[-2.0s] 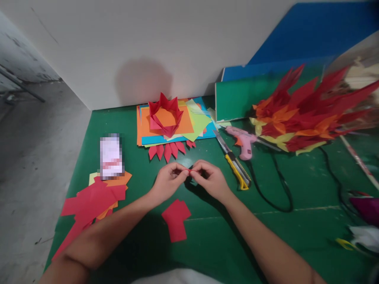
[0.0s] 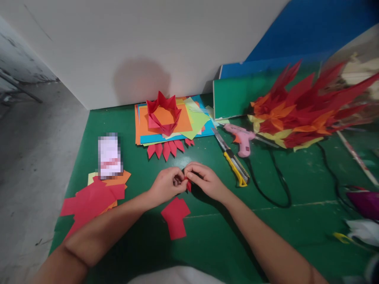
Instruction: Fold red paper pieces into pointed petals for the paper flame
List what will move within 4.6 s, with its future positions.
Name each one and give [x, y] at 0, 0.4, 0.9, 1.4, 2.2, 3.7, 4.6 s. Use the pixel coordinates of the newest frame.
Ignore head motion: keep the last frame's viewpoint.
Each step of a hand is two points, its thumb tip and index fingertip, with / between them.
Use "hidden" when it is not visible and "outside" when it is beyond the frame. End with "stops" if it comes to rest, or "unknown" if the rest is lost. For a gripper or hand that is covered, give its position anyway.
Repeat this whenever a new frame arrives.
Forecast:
small folded red paper petal: [188, 184] [190, 186] [187, 174] stops
left hand: [185, 181]/[182, 183] [187, 183]/[183, 186] [187, 173]/[184, 175] [187, 174]/[182, 178] [187, 175]/[184, 178] [184, 173]/[182, 175] [186, 172]/[183, 173]

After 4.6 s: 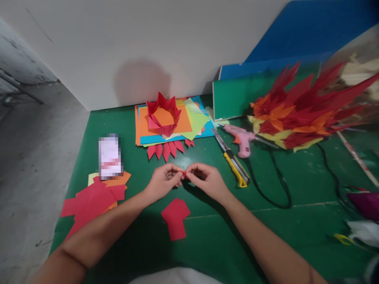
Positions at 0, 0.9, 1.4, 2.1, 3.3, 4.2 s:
left hand: [186, 173]/[183, 174] [186, 173]/[179, 176] [186, 176]/[182, 169] [184, 179]/[182, 182] [185, 178]/[184, 179] [183, 176]/[183, 178]

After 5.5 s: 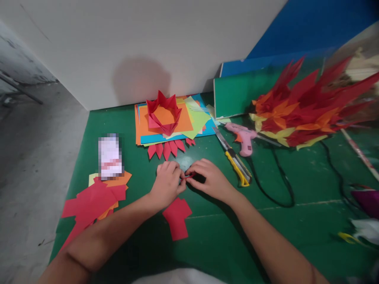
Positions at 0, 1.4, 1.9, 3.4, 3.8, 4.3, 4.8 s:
small folded red paper petal: [188, 176] [187, 177] [187, 172] [192, 166] [200, 140] stops
left hand: [182, 178]/[182, 177] [188, 173]/[186, 177] [183, 166]/[178, 171] [184, 167]/[180, 166] [186, 169]/[182, 167] [179, 165]/[177, 165] [177, 163]/[175, 163]
right hand: [188, 178]/[187, 177] [188, 178]/[190, 181] [191, 170]/[187, 174] [196, 164]/[195, 165] [203, 147]/[196, 143] [204, 153]/[199, 152] [179, 206]/[177, 201]

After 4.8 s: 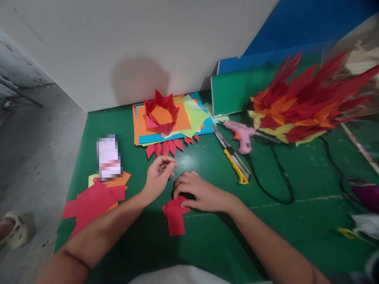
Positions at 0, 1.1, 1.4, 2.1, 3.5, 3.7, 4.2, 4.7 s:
red paper square: [179, 205] [187, 186] [190, 176] [175, 160] [183, 168] [182, 168] [182, 168] [186, 169]
small stack of red paper squares: [175, 217] [179, 195] [182, 195] [181, 199] stops
left hand: [176, 162]/[173, 162] [179, 170]/[178, 162] [188, 183]/[185, 164] [169, 160]/[168, 156] [180, 168]/[179, 163] [179, 168]/[178, 163] [184, 171]/[182, 168] [182, 171]/[180, 168]
right hand: [179, 205]/[176, 200] [186, 191]/[182, 185] [190, 177]/[187, 171] [198, 162]/[192, 157] [193, 165]/[188, 158] [189, 169]/[185, 170] [186, 169]/[187, 170] [185, 169]/[185, 167]

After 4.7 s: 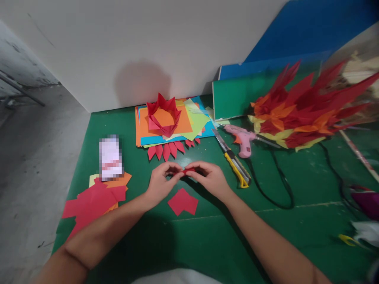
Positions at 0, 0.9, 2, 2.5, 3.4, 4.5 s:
left hand: [183, 173]/[181, 170] [181, 172]/[187, 175] [180, 175]/[187, 175] [178, 174]/[187, 173] [176, 174]/[187, 173] [175, 177]/[180, 181]
right hand: [186, 172]/[186, 169] [186, 168]/[187, 172] [184, 167]/[188, 163] [191, 166]/[186, 166] [189, 167]/[189, 169] [191, 167]/[188, 157]

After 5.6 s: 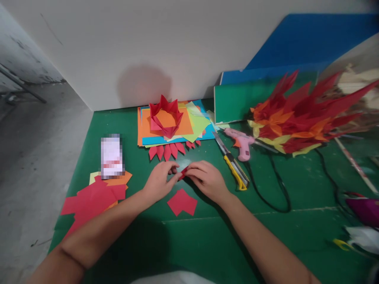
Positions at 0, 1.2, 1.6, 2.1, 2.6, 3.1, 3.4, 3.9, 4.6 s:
right hand: [188, 174]/[183, 175] [182, 179]/[181, 180] [180, 182]/[180, 179] [181, 175]/[182, 178] [182, 174]/[184, 179] [182, 174]/[183, 176] [186, 179]/[179, 179] stops

